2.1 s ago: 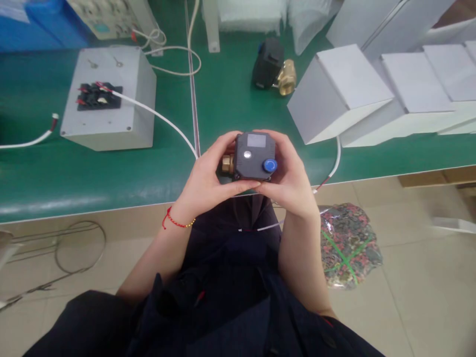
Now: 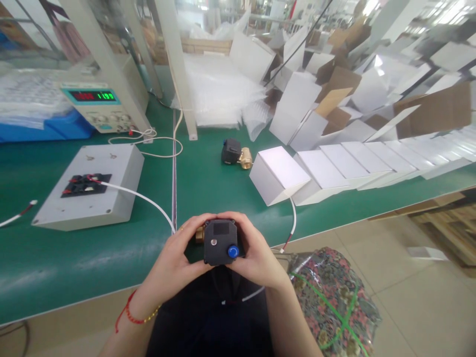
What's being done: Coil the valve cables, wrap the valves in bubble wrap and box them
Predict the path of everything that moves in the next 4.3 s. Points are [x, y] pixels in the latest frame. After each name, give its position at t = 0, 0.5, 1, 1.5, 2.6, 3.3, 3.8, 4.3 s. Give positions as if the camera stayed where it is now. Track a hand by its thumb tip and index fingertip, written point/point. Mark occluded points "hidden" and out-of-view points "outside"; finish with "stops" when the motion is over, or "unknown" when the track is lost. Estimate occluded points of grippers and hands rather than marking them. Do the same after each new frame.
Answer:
black and brass motorized valve with white cable: [219, 241] [219, 240] [220, 243] [220, 245] [216, 229] [236, 226] [255, 231] [251, 239]
left hand: [221, 254]/[218, 218] [219, 253]/[217, 218] [217, 255]/[218, 222] [218, 255]/[218, 222] [216, 238]/[211, 215] [230, 264]/[220, 211] [240, 301]/[249, 254] [225, 296]/[235, 252]
right hand: [219, 257]/[218, 219] [221, 256]/[218, 219] [218, 258]/[217, 223] [217, 258]/[217, 223] [209, 242]/[218, 208] [252, 223]/[229, 220] [257, 243]/[235, 240] [258, 245]/[235, 242]

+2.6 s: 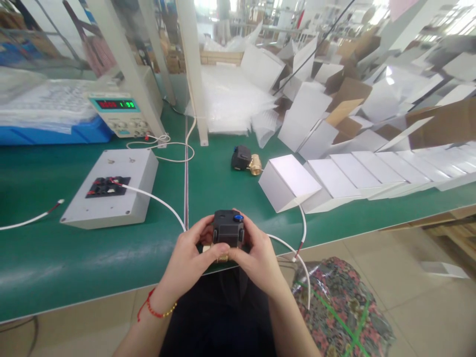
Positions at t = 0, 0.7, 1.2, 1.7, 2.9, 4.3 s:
black and brass motorized valve with white cable: [228, 233] [249, 231] [270, 236] [266, 244] [215, 249] [203, 264]
left hand: [228, 242]/[223, 219] [245, 268]/[234, 215] [257, 304]/[265, 259] [243, 299]/[250, 256] [204, 244]/[203, 215] unknown
right hand: [221, 245]/[229, 212] [265, 229]/[241, 225] [272, 248]/[249, 245] [274, 250]/[249, 246] [211, 266]/[242, 232] [238, 270]/[249, 248]

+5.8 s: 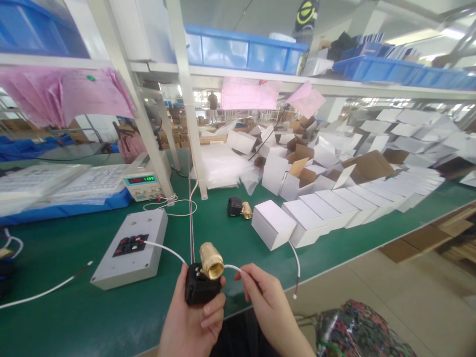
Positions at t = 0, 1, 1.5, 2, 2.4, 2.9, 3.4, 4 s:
black and brass motorized valve with white cable: [205, 278] [206, 288] [210, 288] [216, 276] [218, 269] [220, 269] [225, 271] [227, 268]
left hand: [196, 271]/[217, 274] [218, 285]/[207, 272] [221, 292]/[204, 275] unknown
right hand: [240, 268]/[235, 285] [234, 287]/[238, 312] [230, 302]/[235, 324] [236, 310]/[221, 309] [233, 296]/[217, 298] [235, 280]/[227, 289] [242, 277]/[236, 295] [248, 274]/[238, 282]

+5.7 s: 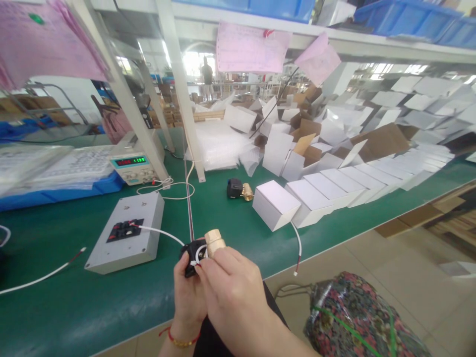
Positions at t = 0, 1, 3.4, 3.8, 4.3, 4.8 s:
black and brass motorized valve with white cable: [202, 252] [247, 226] [241, 243] [241, 243] [244, 241] [242, 249]
clear bubble wrap bag: hidden hidden [253, 268] [263, 267] [265, 250] [261, 256]
left hand: [192, 250]/[207, 249] [221, 173]/[220, 176] [248, 306]/[257, 292] unknown
right hand: [206, 260]/[199, 285] [256, 230]/[254, 225] [247, 250]/[244, 241] [249, 251]/[244, 242] [260, 288]/[252, 271] [251, 264]/[246, 276]

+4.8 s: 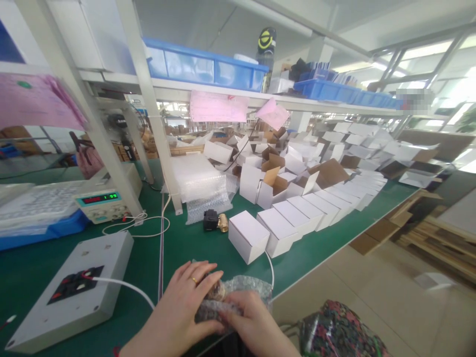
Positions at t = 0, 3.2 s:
clear bubble wrap bag: [234, 297] [220, 330]
small white cardboard box: [269, 193] [195, 292]
left hand: [215, 323]/[221, 277] [173, 335]/[173, 352]
right hand: [222, 309]/[217, 326] [243, 320]/[233, 288]

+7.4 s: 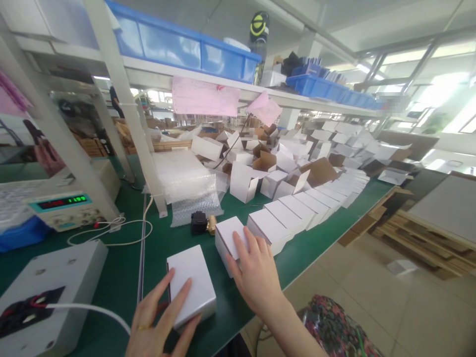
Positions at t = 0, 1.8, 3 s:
black and brass motorized valve with white cable: [202, 224] [297, 257] [194, 355]
small white cardboard box: [191, 286] hidden [217, 253]
small white cardboard box: [233, 243] [246, 241] [246, 241]
right hand: [231, 256]/[233, 236] [302, 285]/[287, 253] [204, 345]/[190, 327]

